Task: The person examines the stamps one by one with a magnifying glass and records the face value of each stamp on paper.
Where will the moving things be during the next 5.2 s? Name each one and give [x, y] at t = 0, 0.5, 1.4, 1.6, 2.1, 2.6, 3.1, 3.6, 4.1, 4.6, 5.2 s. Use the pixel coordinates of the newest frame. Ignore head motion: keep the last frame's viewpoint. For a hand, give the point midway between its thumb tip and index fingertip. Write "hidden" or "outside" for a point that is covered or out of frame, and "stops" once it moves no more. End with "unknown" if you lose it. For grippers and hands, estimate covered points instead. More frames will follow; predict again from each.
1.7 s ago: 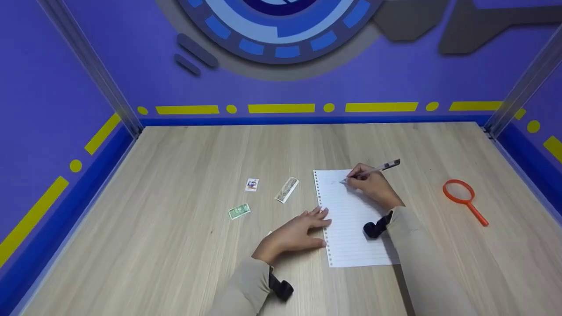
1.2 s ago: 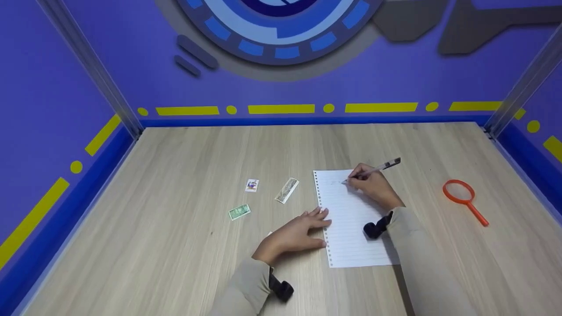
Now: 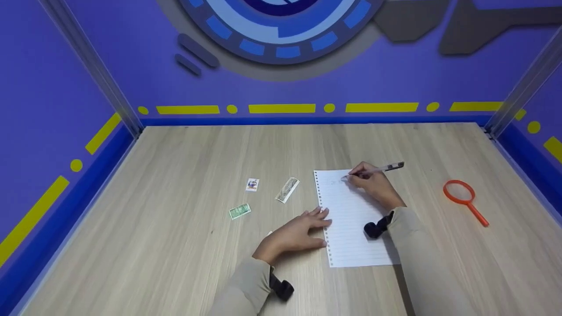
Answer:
clear pen with black grip and cap: [373, 171] [374, 169] [373, 168] [374, 167] [375, 165] [379, 165] [387, 166] [394, 167] [407, 168] [420, 171] [435, 175]
right hand: [352, 179] [351, 177] [351, 176] [351, 176] [351, 175] [354, 175] [362, 176] [368, 177] [380, 178] [393, 181] [406, 183]

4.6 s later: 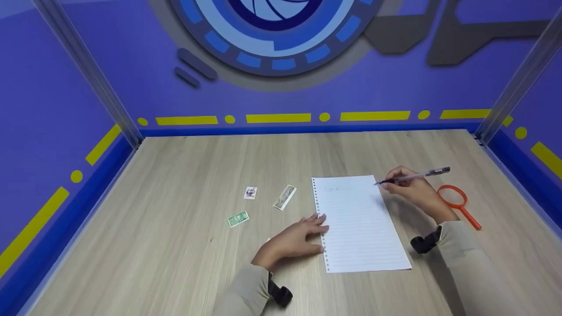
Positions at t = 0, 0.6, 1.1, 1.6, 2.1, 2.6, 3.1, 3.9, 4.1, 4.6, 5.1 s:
clear pen with black grip and cap: [413, 176] [427, 180] [440, 183] [442, 187] [444, 190] [438, 203] [424, 215] [419, 219] stops
right hand: [387, 187] [400, 189] [412, 192] [416, 195] [418, 195] [420, 196] [419, 201] [415, 203] [416, 202] [426, 194] [435, 192]

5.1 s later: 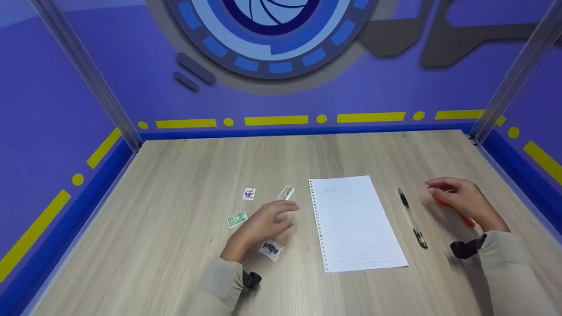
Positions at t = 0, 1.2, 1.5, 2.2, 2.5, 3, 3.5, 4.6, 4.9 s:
orange magnifying glass: [451, 206] [451, 206] [451, 206] [451, 206] [451, 206] [446, 203] [445, 202] [439, 201] [436, 196]
left hand: [299, 218] [230, 220] [233, 222] stops
right hand: [430, 191] [449, 197] [450, 198] [454, 200] [456, 201] [458, 206] [457, 210] [452, 211] [448, 206]

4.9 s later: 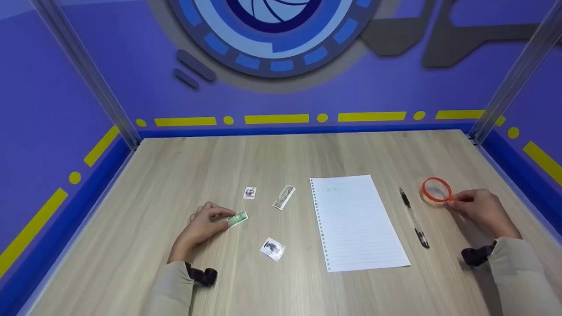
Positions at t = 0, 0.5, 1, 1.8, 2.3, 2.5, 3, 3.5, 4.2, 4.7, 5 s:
orange magnifying glass: [445, 196] [437, 188] [423, 180] [380, 176] [333, 183] [316, 185] [276, 202] [250, 215] [244, 224] [246, 223] [249, 220]
right hand: [449, 206] [443, 198] [428, 190] [386, 183] [339, 189] [323, 192] [284, 206] [258, 220] [253, 227] [256, 227] [257, 224]

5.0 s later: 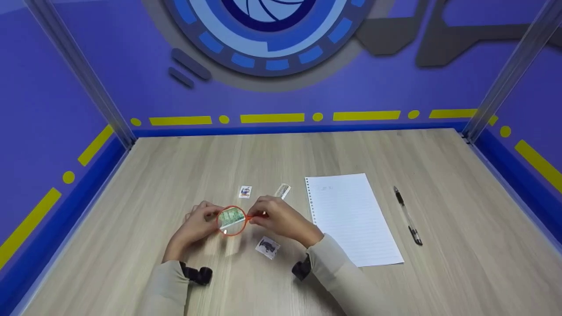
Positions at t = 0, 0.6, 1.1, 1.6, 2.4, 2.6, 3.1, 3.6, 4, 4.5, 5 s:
orange magnifying glass: [244, 219] [273, 199] [315, 185] [357, 180] [415, 184] [431, 187] [451, 197] [457, 202] [461, 203] stops
left hand: [230, 219] [230, 220] [230, 220] [230, 220] [230, 221] [230, 220] [229, 219] [229, 210] [268, 208] [314, 226] [331, 235]
right hand: [253, 223] [281, 206] [321, 193] [364, 189] [421, 193] [435, 195] [453, 206] [459, 211] [464, 212] stops

